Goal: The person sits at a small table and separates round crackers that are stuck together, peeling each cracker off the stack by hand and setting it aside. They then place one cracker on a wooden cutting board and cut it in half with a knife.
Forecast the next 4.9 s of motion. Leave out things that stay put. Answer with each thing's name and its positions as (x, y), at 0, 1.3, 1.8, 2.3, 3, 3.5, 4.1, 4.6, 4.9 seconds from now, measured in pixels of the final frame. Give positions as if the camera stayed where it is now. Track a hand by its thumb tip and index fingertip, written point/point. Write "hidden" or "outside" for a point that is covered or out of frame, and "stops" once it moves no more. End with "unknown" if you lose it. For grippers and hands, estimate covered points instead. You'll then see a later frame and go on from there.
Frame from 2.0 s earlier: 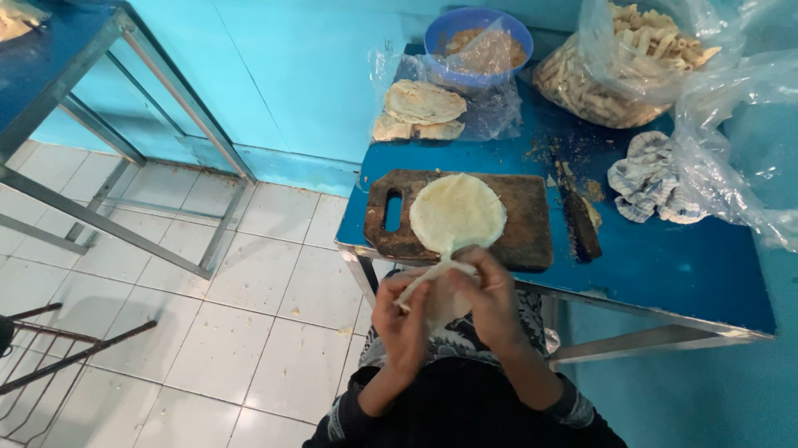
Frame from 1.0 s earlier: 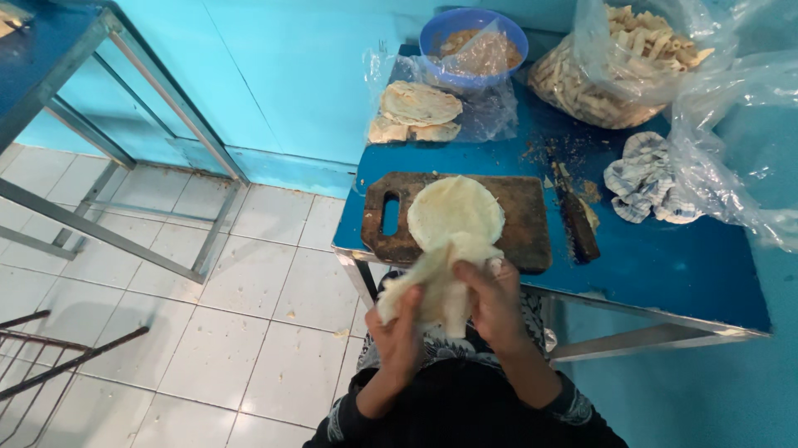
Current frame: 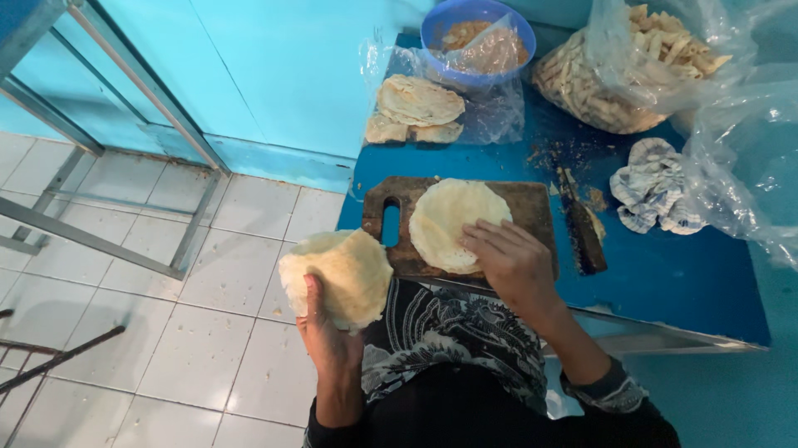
stack of thin pale round crackers: (337, 277) (445, 287) (448, 287) (452, 288) (455, 308) (457, 316) (455, 302) (458, 301) (460, 296)
left hand: (307, 279)/(317, 257) (431, 308)/(446, 305) (423, 298)/(435, 293) (443, 316)/(444, 308) (438, 301)/(449, 284) (445, 312)/(457, 288) (444, 309)/(449, 296) (438, 314)/(446, 300) (462, 333)/(441, 295)
right hand: (474, 253)/(465, 238) (444, 322)/(456, 300) (463, 298)/(462, 293) (472, 300)/(474, 277) (473, 298)/(496, 277) (469, 294)/(474, 289) (458, 307)/(471, 283) (469, 294)/(480, 284) (470, 300)/(487, 296)

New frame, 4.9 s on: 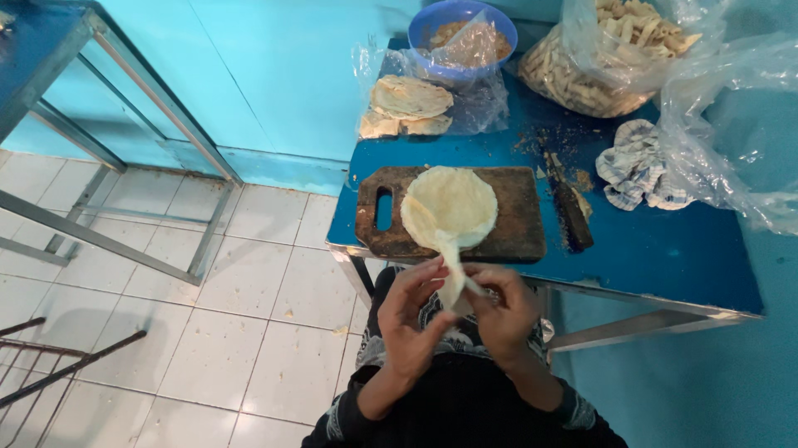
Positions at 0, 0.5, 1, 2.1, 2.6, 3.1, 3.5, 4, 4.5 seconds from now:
stack of thin pale round crackers: (453, 277) (447, 279) (454, 284) (441, 294) (438, 290) (445, 290) (440, 290) stops
left hand: (454, 310)/(433, 276) (437, 295)/(438, 284) (458, 313)/(439, 272) (429, 287)/(436, 281) (422, 282)/(429, 281) (426, 293)/(427, 284) (433, 305)/(424, 282) (421, 288)/(426, 287) (443, 298)/(432, 275)
right hand: (464, 283)/(480, 278) (474, 280)/(483, 256) (456, 287)/(469, 282) (460, 271)/(460, 267) (459, 279)/(463, 262) (471, 277)/(474, 265) (465, 277)/(472, 275) (457, 284)/(465, 263) (452, 290)/(458, 282)

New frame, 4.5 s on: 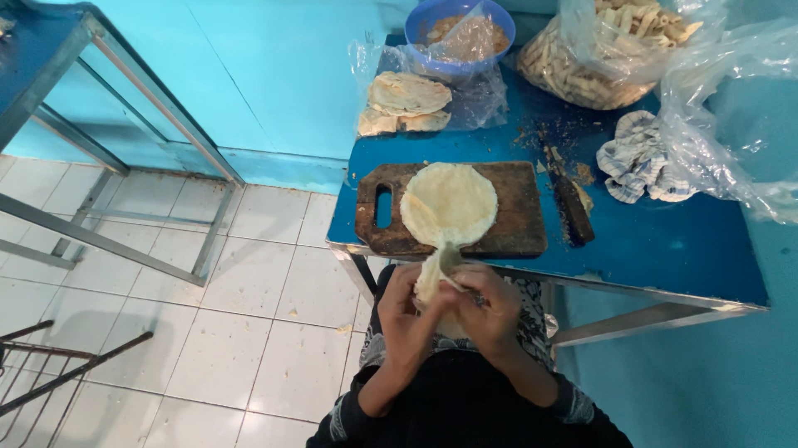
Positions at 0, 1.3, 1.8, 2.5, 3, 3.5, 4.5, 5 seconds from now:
stack of thin pale round crackers: (438, 284) (434, 255) (446, 196) (465, 195) (457, 191) (449, 188) (337, 189) (326, 209)
thin pale round cracker: hidden hidden hidden hidden hidden hidden (548, 142) (428, 177)
left hand: (444, 295)/(433, 272) (421, 267)/(427, 255) (457, 227)/(433, 188) (448, 188)/(450, 170) (419, 184)/(436, 181) (431, 188)/(434, 178) (313, 194)/(311, 179) (302, 212)/(307, 203)
right hand: (453, 286)/(460, 278) (456, 263)/(458, 241) (475, 207)/(479, 199) (480, 173)/(487, 169) (486, 171)/(490, 166) (482, 182)/(491, 167) (546, 166)/(534, 157) (467, 194)/(468, 161)

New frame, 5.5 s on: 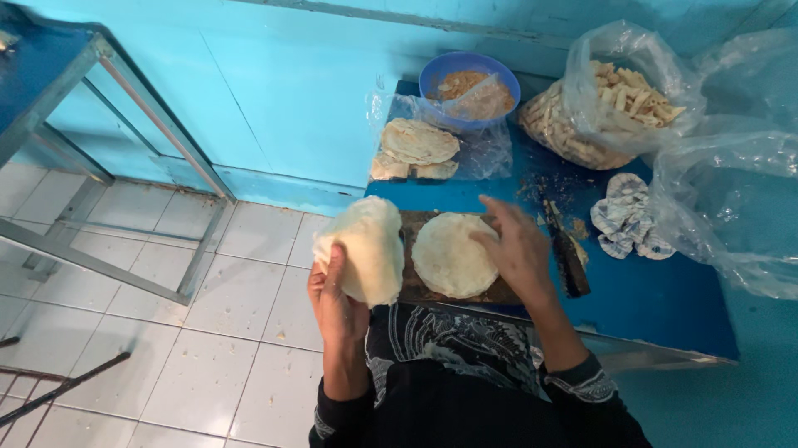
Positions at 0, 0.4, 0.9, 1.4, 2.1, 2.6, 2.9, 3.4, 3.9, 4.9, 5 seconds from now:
stack of thin pale round crackers: (363, 251) (439, 244) (435, 249) (433, 241) (431, 245) (443, 242) (442, 246) (421, 240) (411, 248) (486, 273) (484, 266)
torn pale cracker sheet: hidden hidden hidden hidden hidden hidden (481, 237) (514, 224) (698, 301) (641, 291) (641, 291)
left hand: (335, 248)/(345, 232) (407, 238)/(422, 224) (370, 241)/(431, 219) (421, 265)/(444, 244) (426, 264)/(441, 242) (441, 275)/(447, 241) (431, 264)/(444, 242) (399, 236)/(404, 221) (371, 238)/(401, 222) (434, 242)/(486, 238) (431, 239)/(489, 237)
right hand: (473, 235)/(483, 198) (476, 249)/(463, 228) (469, 248)/(460, 219) (441, 271)/(450, 253) (470, 245)/(474, 235) (462, 254)/(461, 250) (479, 245)/(486, 244) (551, 226)/(569, 211) (723, 284)/(748, 288) (479, 299)/(475, 284) (479, 296)/(475, 281)

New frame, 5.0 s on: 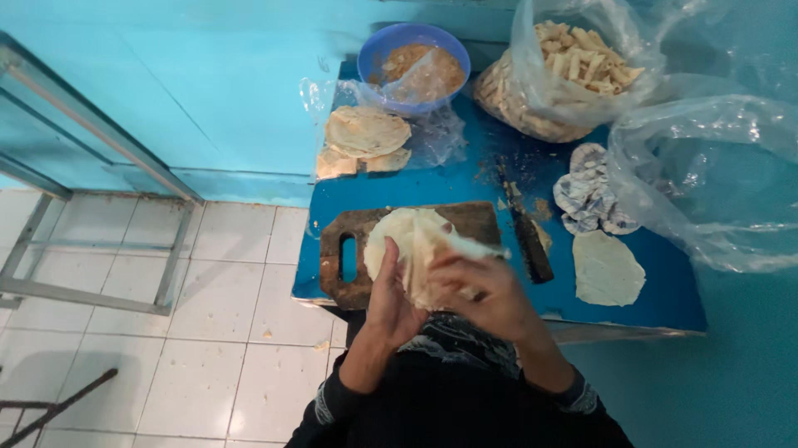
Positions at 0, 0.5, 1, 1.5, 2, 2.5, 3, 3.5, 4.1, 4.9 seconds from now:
stack of thin pale round crackers: (443, 259) (438, 248) (440, 264) (431, 265) (384, 277) (286, 283) (301, 283) (413, 254) stops
thin pale round cracker: hidden hidden hidden hidden (484, 254) (454, 198) (421, 245) hidden hidden hidden
dark knife with wooden handle: (525, 230) (525, 230) (525, 230) (525, 230) (525, 230) (525, 230) (525, 230) (525, 230) (525, 230) (526, 211)
left hand: (385, 236)/(447, 226) (415, 259)/(446, 255) (417, 265)/(426, 236) (404, 254)/(413, 245) (354, 253)/(362, 247) (256, 270)/(274, 264) (270, 267)/(295, 258) (398, 247)/(404, 238) (399, 248)/(391, 220) (440, 298)/(432, 271)
right hand: (440, 292)/(434, 276) (441, 271)/(446, 259) (449, 259)/(454, 235) (471, 241)/(465, 227) (514, 243)/(503, 228) (464, 235)/(454, 226) (422, 291)/(422, 277) (448, 257)/(450, 218) (437, 239)/(445, 197) (550, 243)/(556, 213)

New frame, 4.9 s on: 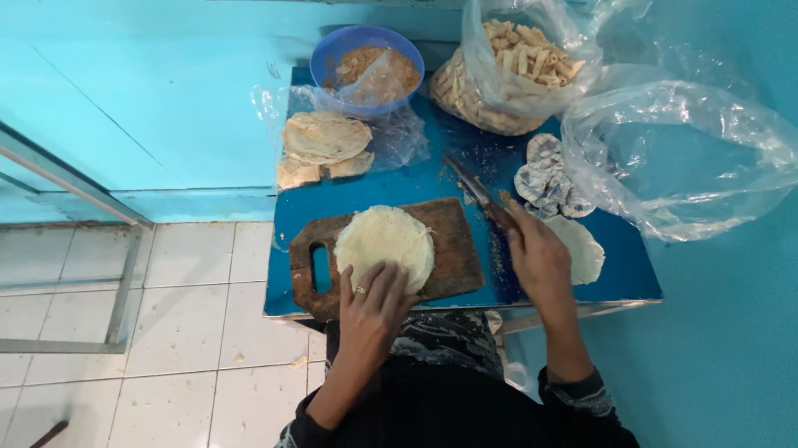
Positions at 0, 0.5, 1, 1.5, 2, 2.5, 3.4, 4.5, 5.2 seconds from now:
dark knife with wooden handle: (487, 203) (499, 196) (519, 201) (485, 198) (402, 262) (410, 269) (406, 278) (406, 279) (419, 283)
left hand: (414, 296)/(403, 271) (399, 291)/(398, 275) (393, 285)/(390, 276) (407, 304)/(394, 282) (403, 311)/(391, 290) (404, 324)/(394, 288) (359, 277)/(385, 222) (352, 284)/(392, 230) (353, 280)/(390, 228)
right hand: (513, 232)/(515, 202) (507, 224)/(514, 194) (505, 237)/(509, 213) (498, 249)/(504, 218) (437, 314)/(435, 276) (452, 305)/(443, 271) (437, 319)/(430, 278) (426, 318)/(419, 282) (443, 321)/(433, 285)

